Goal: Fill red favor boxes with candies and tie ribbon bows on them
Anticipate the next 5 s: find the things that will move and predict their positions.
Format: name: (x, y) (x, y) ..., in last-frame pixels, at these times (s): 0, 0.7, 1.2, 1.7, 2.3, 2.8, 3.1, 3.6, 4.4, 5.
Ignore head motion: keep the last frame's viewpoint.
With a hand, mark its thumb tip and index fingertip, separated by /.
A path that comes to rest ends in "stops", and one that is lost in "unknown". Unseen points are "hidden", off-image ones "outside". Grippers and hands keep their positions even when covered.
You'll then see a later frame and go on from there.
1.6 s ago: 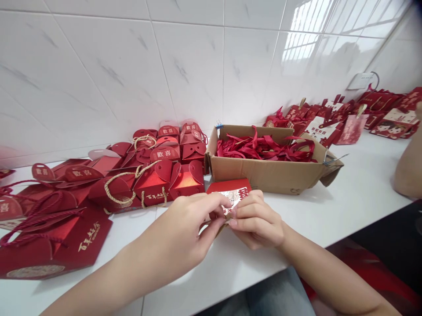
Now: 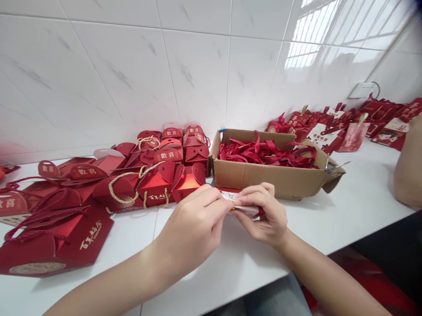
red favor box with white illustrated flap: (234, 200) (235, 202) (231, 202) (205, 238) (316, 249) (391, 177) (356, 171) stops
cardboard box of red ribbons: (272, 167) (272, 167) (272, 167) (272, 167) (272, 167) (272, 167) (272, 167) (250, 150) (243, 138) (243, 138)
small red cube favor box with cord handle: (189, 181) (189, 181) (189, 181) (189, 181) (189, 181) (189, 181) (189, 181) (189, 181) (195, 187) (207, 183)
left hand: (225, 207)/(235, 210) (224, 207)/(235, 211) (222, 206)/(230, 204) (203, 201)/(216, 203) (244, 223)/(254, 213) (244, 235)/(256, 233) (244, 235)/(252, 237) (244, 238)/(251, 240) (244, 243)/(250, 239) (243, 239)/(252, 237)
right hand: (234, 209)/(240, 203) (234, 211)/(234, 209) (235, 209)/(235, 207) (218, 215)/(218, 208) (335, 207)/(350, 204) (416, 149)/outside (385, 159)/(393, 158) (255, 173)/(258, 172) (198, 193)/(190, 178) (237, 138)/(238, 144)

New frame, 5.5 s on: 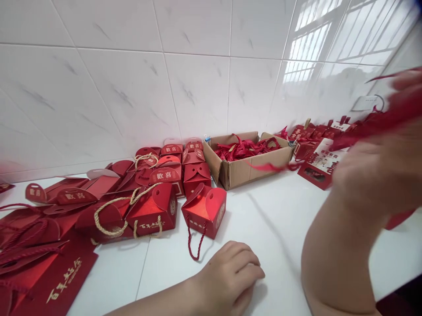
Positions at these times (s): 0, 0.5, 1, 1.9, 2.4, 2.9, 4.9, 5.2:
red satin ribbon: hidden hidden (263, 221) (240, 229) (241, 224) (239, 226) (233, 220) (228, 207)
left hand: (252, 284)/(268, 280) (217, 162)/(227, 174) (210, 179)/(204, 195) (200, 190)/(204, 189) (201, 200)/(209, 196) (206, 182)/(205, 188) (194, 177)/(191, 181) (175, 140)/(170, 142)

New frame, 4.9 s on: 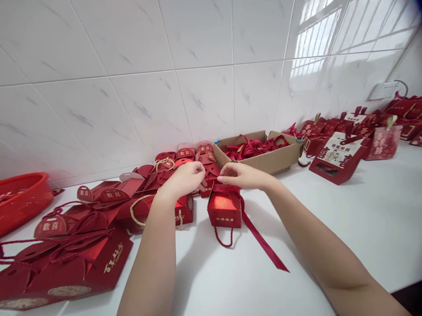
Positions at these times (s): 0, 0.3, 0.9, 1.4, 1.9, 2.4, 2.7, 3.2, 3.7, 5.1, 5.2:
small red cube favor box with cord handle: (224, 207) (225, 206) (220, 202) (223, 207) (228, 221) (240, 224) (241, 225) (233, 230) (238, 236) stops
red satin ribbon: (244, 211) (238, 198) (227, 185) (225, 189) (234, 202) (240, 207) (241, 207) (236, 210) (235, 219) (234, 160) (234, 159)
left hand: (207, 175)/(205, 178) (193, 143)/(189, 146) (165, 135)/(164, 137) (168, 135)/(169, 138) (191, 140)/(191, 133) (198, 147)/(193, 130) (204, 145)/(196, 126) (194, 140)/(191, 135) (205, 144)/(202, 141) (232, 158)/(210, 144) (231, 157)/(214, 139)
right hand: (219, 181)/(223, 180) (246, 210)/(240, 191) (254, 188)/(243, 182) (269, 161)/(251, 159) (273, 130)/(258, 142) (293, 121)/(270, 136) (270, 130)/(262, 126) (287, 120)/(275, 125) (274, 130)/(265, 131) (233, 157)/(232, 174) (235, 151)/(232, 169)

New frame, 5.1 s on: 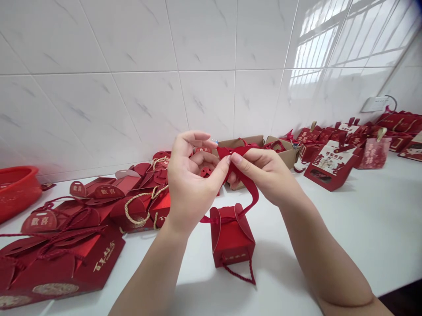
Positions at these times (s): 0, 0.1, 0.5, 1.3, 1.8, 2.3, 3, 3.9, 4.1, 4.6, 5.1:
small red cube favor box with cord handle: (232, 237) (232, 237) (232, 237) (232, 237) (232, 237) (230, 243) (234, 239) (237, 243) (236, 243) (235, 245) (240, 250)
red satin ribbon: (233, 161) (233, 160) (234, 162) (224, 166) (230, 160) (227, 215) (232, 223) (237, 225) (238, 225) (237, 210) (239, 208)
left hand: (231, 158)/(211, 144) (230, 158)/(215, 140) (228, 164)/(227, 173) (218, 170)/(221, 162) (199, 157)/(194, 147) (139, 218)/(139, 217) (139, 238)/(140, 235) (230, 227)/(212, 227) (230, 227)/(211, 227) (231, 226)/(219, 233) (223, 209)/(214, 217)
right hand: (233, 158)/(231, 174) (234, 152)/(231, 170) (241, 152)/(235, 168) (228, 167)/(236, 182) (249, 152)/(247, 166) (293, 201)/(297, 216) (309, 226)/(309, 239) (263, 216)/(269, 243) (263, 220)/(275, 242) (243, 197)/(237, 203) (243, 205)/(234, 199)

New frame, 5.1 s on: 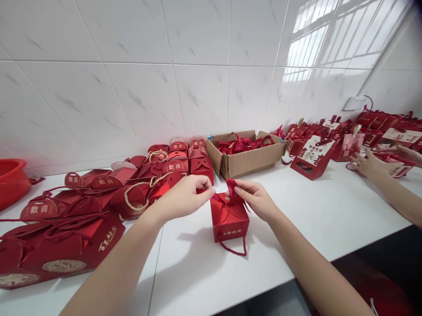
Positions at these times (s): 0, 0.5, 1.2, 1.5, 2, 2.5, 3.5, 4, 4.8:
red satin ribbon: (229, 190) (229, 186) (230, 190) (232, 192) (233, 193) (237, 198) (237, 192) (237, 189) (240, 198)
left hand: (216, 191)/(208, 198) (224, 184)/(226, 185) (221, 187)/(228, 187) (224, 190)/(232, 190) (222, 189)/(214, 196) (244, 196)/(242, 208) (228, 197)/(227, 195) (230, 190)/(232, 190) (227, 189)/(232, 192)
right hand: (233, 188)/(225, 184) (236, 186)/(230, 189) (232, 194)/(224, 190) (231, 196)/(226, 199) (232, 194)/(227, 200) (229, 207)/(229, 214) (230, 193)/(243, 194) (237, 189)/(238, 188) (233, 189)/(233, 201)

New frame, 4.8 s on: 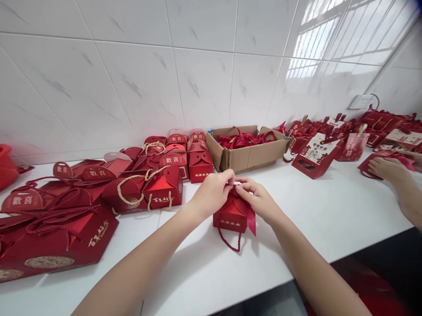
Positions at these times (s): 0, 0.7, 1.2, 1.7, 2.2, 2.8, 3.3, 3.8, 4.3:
small red cube favor box with cord handle: (231, 212) (232, 214) (236, 218) (235, 219) (233, 219) (234, 218) (234, 219) (237, 218) (238, 216)
red satin ribbon: (241, 196) (241, 201) (236, 202) (235, 202) (232, 203) (234, 203) (237, 205) (243, 200) (246, 201)
left hand: (228, 186)/(233, 188) (232, 193)/(233, 195) (231, 196)/(236, 200) (230, 197)/(233, 198) (225, 195)/(229, 190) (226, 196)/(229, 198) (232, 205)/(229, 203) (244, 195)/(228, 201) (249, 195)/(230, 197)
right hand: (234, 186)/(233, 198) (235, 184)/(235, 199) (242, 186)/(237, 186) (246, 199)/(244, 199) (253, 206)/(236, 206) (257, 208)/(258, 207) (251, 190)/(252, 197) (255, 191)/(255, 198) (255, 194)/(257, 201)

